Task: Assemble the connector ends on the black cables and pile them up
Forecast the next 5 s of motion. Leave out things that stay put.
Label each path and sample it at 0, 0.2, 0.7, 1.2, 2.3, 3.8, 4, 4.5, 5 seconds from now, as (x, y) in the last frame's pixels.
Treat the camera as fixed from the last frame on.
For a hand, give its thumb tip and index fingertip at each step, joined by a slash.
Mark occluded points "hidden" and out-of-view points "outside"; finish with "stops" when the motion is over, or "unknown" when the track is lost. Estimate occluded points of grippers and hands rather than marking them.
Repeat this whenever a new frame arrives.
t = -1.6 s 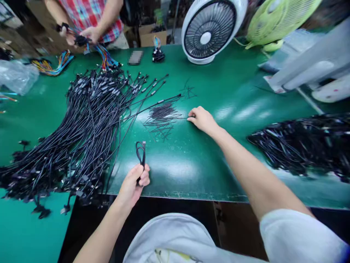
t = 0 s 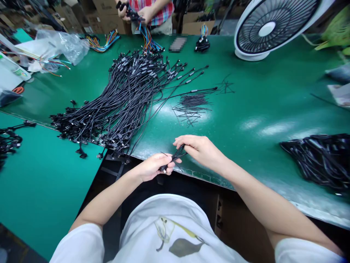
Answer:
black cable with connectors: (174, 156) (173, 155) (178, 157) (174, 141) (178, 142) (174, 154) (185, 155) (186, 142) (184, 141)
black twist tie: (166, 155) (164, 155) (169, 154) (164, 143) hidden hidden hidden hidden hidden
left hand: (175, 157)/(181, 163) (175, 155)/(176, 163) (181, 155)/(176, 165) (175, 142)/(178, 149) (170, 151)/(176, 150) (179, 145)/(178, 149) (185, 152)/(181, 161) (193, 163)/(197, 143) (187, 147)/(182, 131)
right hand: (187, 145)/(177, 149) (183, 154)/(172, 148) (180, 160)/(178, 155) (182, 149)/(188, 133) (173, 157)/(168, 155) (181, 158)/(184, 165) (188, 153)/(191, 159) (187, 149)/(185, 145) (190, 147)/(186, 141)

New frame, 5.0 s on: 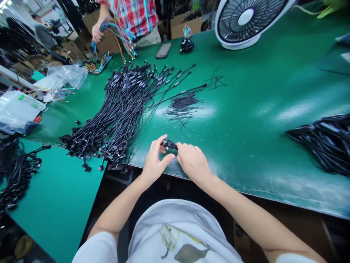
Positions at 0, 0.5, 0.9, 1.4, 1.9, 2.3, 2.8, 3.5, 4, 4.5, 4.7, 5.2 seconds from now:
black cable with connectors: (171, 145) (170, 146) (177, 142) outside hidden hidden hidden hidden hidden hidden hidden hidden
black cable with connectors: hidden hidden hidden hidden hidden hidden (102, 112) (45, 93) (87, 76) (141, 137) (143, 164) (154, 151)
left hand: (172, 152)/(166, 136) (170, 143)/(167, 145) (180, 139)/(180, 130) (139, 140)/(135, 129) (121, 133)/(124, 131) (115, 127)/(119, 128) (94, 124)/(98, 125) (33, 146)/(47, 150) (68, 160)/(78, 158) (94, 153)/(96, 154) (131, 157)/(133, 155) (135, 164)/(144, 167)
right hand: (178, 151)/(176, 145) (180, 151)/(172, 141) (178, 150)/(179, 140) outside (222, 124)/(213, 125) (140, 123)/(139, 124) (102, 107)/(105, 108) (58, 68)/(70, 69) unknown

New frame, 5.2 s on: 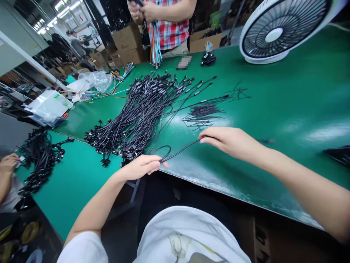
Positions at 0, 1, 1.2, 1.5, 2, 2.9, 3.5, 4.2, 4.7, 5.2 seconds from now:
black cable with connectors: (178, 153) (177, 147) (181, 150) (176, 151) (168, 144) (182, 155) (183, 160) (185, 154) (171, 144) (170, 142)
left hand: (161, 162)/(167, 168) (169, 144)/(175, 151) (173, 149)/(179, 159) (167, 148)/(170, 159) (157, 141)/(163, 149) (181, 157)/(185, 166) (186, 167)/(187, 173) (186, 155)/(187, 162) (172, 142)/(176, 145) (172, 140)/(176, 141)
right hand: (201, 140)/(199, 141) (181, 145)/(182, 142) (186, 134)/(186, 144) (186, 139)/(184, 150) (169, 155)/(173, 138) (198, 138)/(180, 139) (180, 140)/(181, 147) (191, 134)/(186, 137) (179, 155)/(175, 147) (182, 149)/(179, 147)

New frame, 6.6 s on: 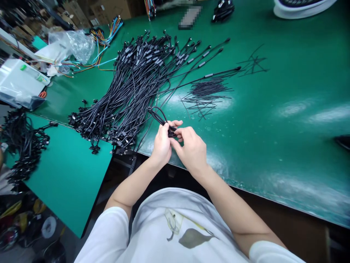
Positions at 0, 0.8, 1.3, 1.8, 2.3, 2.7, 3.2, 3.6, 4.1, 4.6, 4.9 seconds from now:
black cable with connectors: (165, 124) (190, 137) (197, 140) (204, 131) (180, 128) (181, 128) (176, 133) (186, 139) (184, 145) (179, 140) (178, 144)
black twist tie: hidden hidden hidden hidden hidden (204, 109) (203, 114) (194, 131) (194, 138) (184, 144) (185, 144)
left hand: (167, 123)/(173, 125) (196, 143)/(191, 149) (197, 143)/(195, 153) (194, 145)/(199, 147) (181, 129)/(183, 136) (181, 129)/(184, 134) (178, 136)/(179, 137) (187, 143)/(192, 139) (186, 149)/(188, 149) (179, 146)/(177, 143) (180, 149)/(182, 141)
right hand: (171, 138)/(174, 135) (189, 117)/(184, 123) (195, 122)/(194, 136) (193, 127)/(196, 128) (212, 102)/(213, 102) (205, 110)/(205, 111) (206, 114)/(205, 114) (191, 130)/(191, 130) (195, 137)/(192, 136) (187, 145)/(187, 148) (189, 145)/(184, 145)

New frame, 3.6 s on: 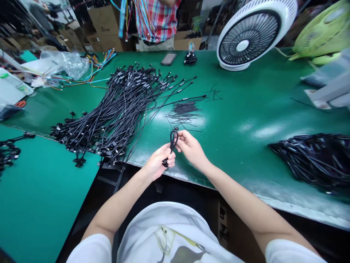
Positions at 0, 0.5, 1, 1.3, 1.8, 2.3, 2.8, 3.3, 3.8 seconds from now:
black cable with connectors: (172, 146) (171, 152) (166, 148) (166, 151) (166, 147) (164, 152) (164, 148) (167, 157) (164, 143)
black twist tie: (177, 140) (178, 146) (170, 152) (171, 151) (168, 152) hidden hidden hidden hidden
left hand: (173, 149)/(176, 146) (172, 154)/(174, 156) (166, 152)/(165, 151) (168, 154)/(169, 149) (167, 151)/(170, 147) (167, 150)/(169, 156) (167, 150)/(163, 154) (168, 159)/(166, 163) (163, 147)/(167, 141)
right hand: (175, 140)/(175, 139) (178, 145)/(176, 144) (173, 152)/(173, 156) (174, 152)/(170, 153) (171, 151)/(170, 153) (167, 148)/(162, 145) (166, 154)/(164, 152) (168, 159)/(170, 163) (166, 147)/(167, 150)

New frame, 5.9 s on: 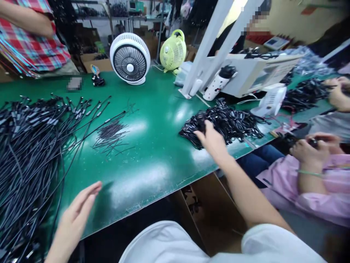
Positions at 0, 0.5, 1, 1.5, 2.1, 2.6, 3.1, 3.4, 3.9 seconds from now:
black cable with connectors: hidden hidden outside outside outside (72, 240) (69, 259) (70, 221) (50, 220)
left hand: (95, 196)/(99, 184) (23, 218)/(22, 207) outside outside outside outside outside/(29, 245) outside (1, 252)/(36, 229)

